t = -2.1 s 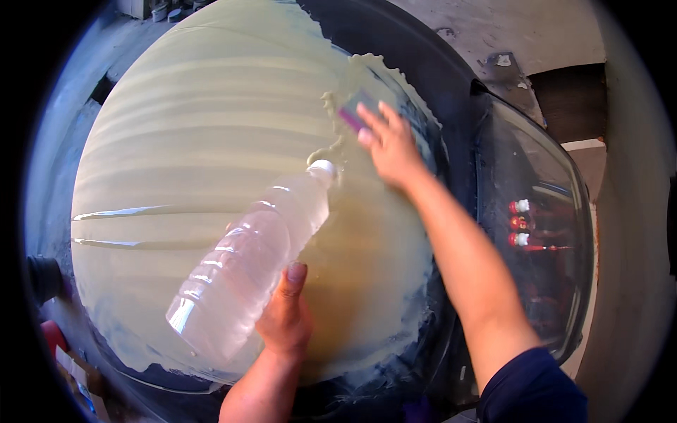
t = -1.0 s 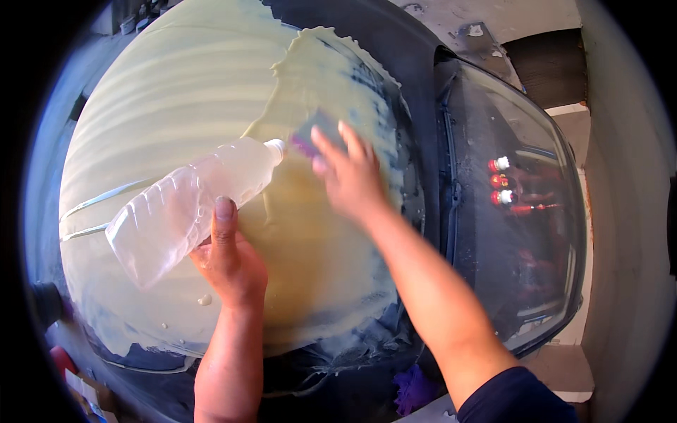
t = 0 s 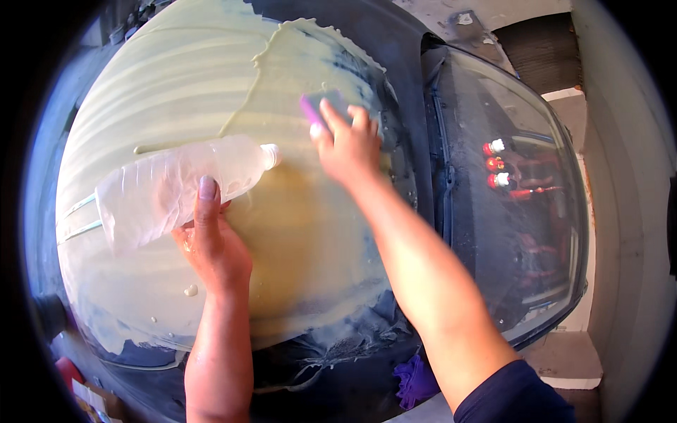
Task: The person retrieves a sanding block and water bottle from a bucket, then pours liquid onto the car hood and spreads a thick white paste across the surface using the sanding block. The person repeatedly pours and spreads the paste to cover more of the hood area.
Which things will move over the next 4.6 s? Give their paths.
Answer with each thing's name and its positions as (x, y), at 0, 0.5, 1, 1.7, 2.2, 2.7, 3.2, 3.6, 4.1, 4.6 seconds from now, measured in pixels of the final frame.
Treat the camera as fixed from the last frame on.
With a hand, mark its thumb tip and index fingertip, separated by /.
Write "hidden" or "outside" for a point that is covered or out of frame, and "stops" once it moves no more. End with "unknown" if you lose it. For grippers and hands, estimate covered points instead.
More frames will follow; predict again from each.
clear plastic water bottle: (182, 190) (188, 186) (191, 185) (182, 189) (182, 186) (187, 186) (186, 184) (181, 191) (170, 196) (166, 196)
gray and purple sanding block: (325, 111) (341, 104) (349, 103) (354, 177) (360, 146) (367, 112) (383, 109) (321, 147) (313, 195) (305, 243)
left hand: (206, 186)/(190, 168) (205, 182)/(196, 170) (213, 179)/(201, 166) (202, 180)/(191, 168) (205, 180)/(192, 167) (207, 178)/(191, 163) (204, 180)/(193, 164) (191, 182)/(179, 161) (188, 184)/(169, 169) (186, 183)/(165, 168)
right hand: (318, 139)/(326, 112) (327, 132)/(337, 106) (337, 129)/(345, 103) (349, 198)/(352, 168) (354, 169)/(359, 141) (360, 137)/(366, 114) (372, 131)/(380, 110) (318, 176)/(322, 144) (304, 226)/(302, 191) (302, 268)/(295, 236)

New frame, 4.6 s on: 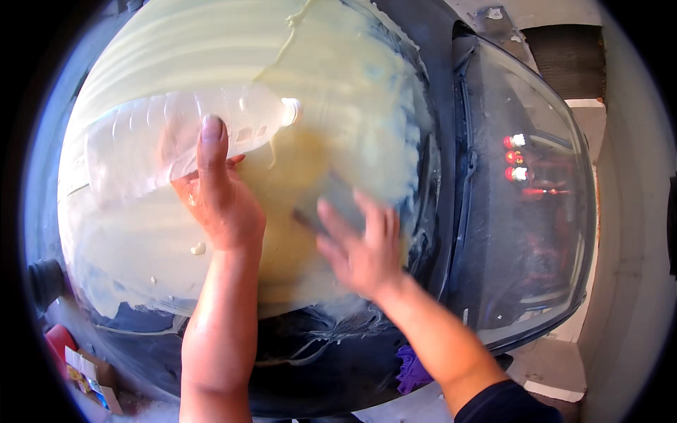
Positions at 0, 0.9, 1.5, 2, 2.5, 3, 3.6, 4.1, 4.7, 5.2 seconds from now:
clear plastic water bottle: (187, 139) (169, 151) (129, 231) (132, 228) (135, 225) (128, 225) (121, 236) (120, 234) (118, 246) (121, 242)
gray and purple sanding block: (330, 206) (322, 201) (311, 229) (302, 197) (292, 166) (277, 138) (266, 203) (256, 192) (252, 235) (278, 218)
left hand: (214, 123)/(189, 111) (173, 147)/(160, 125) (120, 242)/(113, 203) (124, 238)/(118, 199) (130, 235)/(123, 198) (123, 237)/(117, 199) (114, 245)/(108, 208) (114, 245)/(109, 207) (108, 255)/(101, 216) (113, 248)/(106, 210)
right hand: (323, 232)/(321, 197) (318, 223)/(316, 190) (315, 244)/(305, 215) (305, 218)/(294, 186) (292, 193)/(285, 158) (278, 174)/(271, 136) (270, 227)/(256, 192) (256, 221)/(248, 185) (254, 252)/(244, 217) (276, 241)/(272, 204)

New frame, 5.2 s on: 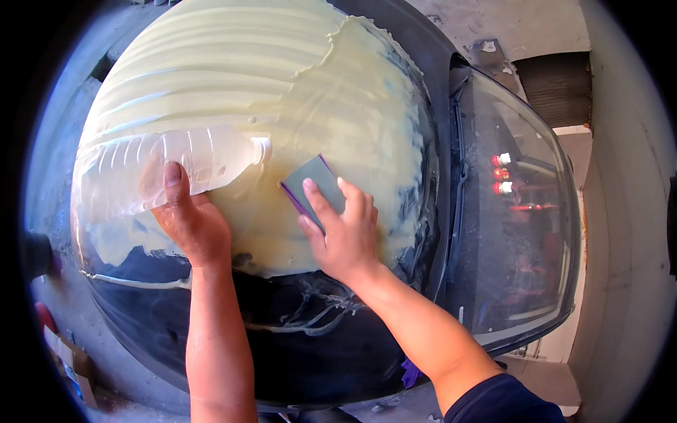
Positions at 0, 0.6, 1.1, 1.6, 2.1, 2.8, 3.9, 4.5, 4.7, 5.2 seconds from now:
clear plastic water bottle: (171, 169) (186, 162) (189, 161) (187, 163) (189, 160) (187, 151) (113, 213) (113, 212) (115, 210) (115, 203)
gray and purple sanding block: (313, 188) (338, 169) (352, 168) (364, 175) (366, 175) (334, 93) (230, 149) (282, 255) (239, 231) (220, 235)
left hand: (168, 165)/(160, 140) (179, 161)/(173, 138) (184, 160)/(179, 135) (180, 163)/(178, 140) (188, 161)/(182, 138) (179, 151)/(175, 127) (84, 229)/(99, 194) (86, 224)/(101, 192) stops
right hand: (307, 210)/(310, 175) (329, 197)/(335, 165) (344, 191)/(353, 161) (359, 195)/(368, 165) (360, 194)/(365, 163) (322, 119)/(330, 92) (242, 185)/(229, 152) (291, 281)/(265, 265) (266, 267)/(236, 247) (255, 269)/(223, 252)

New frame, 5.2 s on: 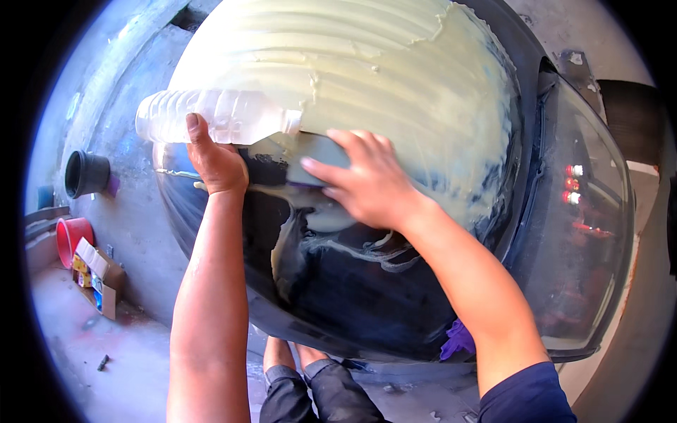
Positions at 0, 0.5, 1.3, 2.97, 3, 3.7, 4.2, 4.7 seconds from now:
gray and purple sanding block: (318, 160) (306, 161) (295, 151) (379, 202) (361, 188) (332, 157) (339, 159) (380, 146)
right hand: (342, 197)/(320, 173) (332, 200)/(310, 176) (311, 190)/(297, 161) (385, 234)/(371, 209) (372, 219)/(356, 193) (354, 185)/(329, 164) (354, 192)/(337, 171) (387, 174)/(377, 146)

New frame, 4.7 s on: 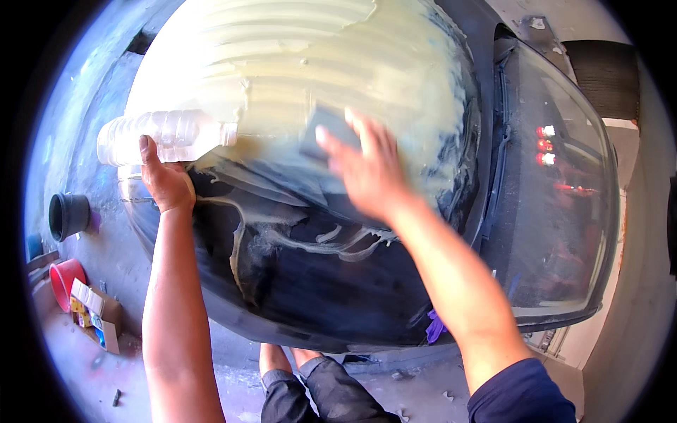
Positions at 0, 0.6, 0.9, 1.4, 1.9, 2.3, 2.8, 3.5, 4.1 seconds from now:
gray and purple sanding block: (330, 134) (318, 176) (308, 173) (275, 146) (273, 142) (285, 141) (324, 135) (334, 53) (303, 99)
right hand: (341, 161)/(326, 135) (326, 197)/(312, 170) (321, 191)/(311, 162) (287, 174)/(280, 142) (282, 170)/(279, 138) (283, 175)/(288, 140) (318, 159)/(326, 127) (326, 83)/(330, 57) (304, 125)/(300, 96)

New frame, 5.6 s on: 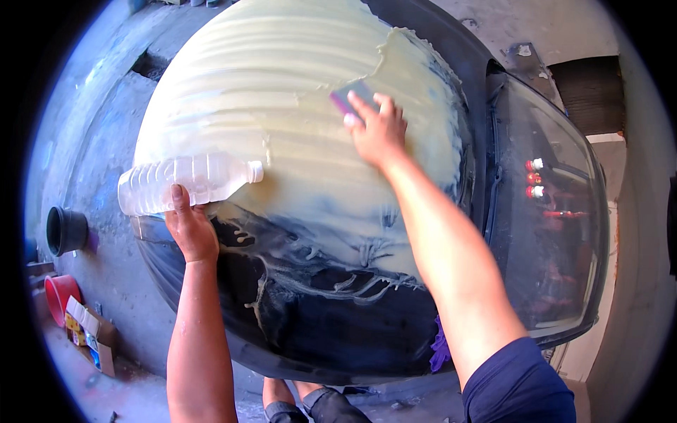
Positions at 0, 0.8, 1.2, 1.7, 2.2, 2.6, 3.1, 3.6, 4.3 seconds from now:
clear plastic water bottle: (188, 183) (185, 190) (184, 192) (186, 188) (186, 186) (191, 184) (185, 184) (165, 207) (154, 221)
gray and purple sanding block: (353, 100) (323, 155) (317, 172) (337, 144) (332, 124) (329, 82) (309, 86) (281, 90) (262, 197)
left hand: (172, 189)/(176, 172) (171, 194)/(176, 178) (171, 196)/(176, 180) (174, 195)/(177, 178) (173, 192)/(179, 176) (175, 191)/(180, 174) (171, 192)/(177, 174) (147, 219)/(154, 197) (140, 235)/(143, 211)
right hand: (346, 130)/(349, 105) (323, 179)/(322, 152) (322, 187)/(320, 159) (334, 171)/(333, 142) (330, 151)/(330, 125) (319, 106)/(321, 82) (303, 108)/(306, 84) (279, 120)/(278, 94) (268, 217)/(250, 194)

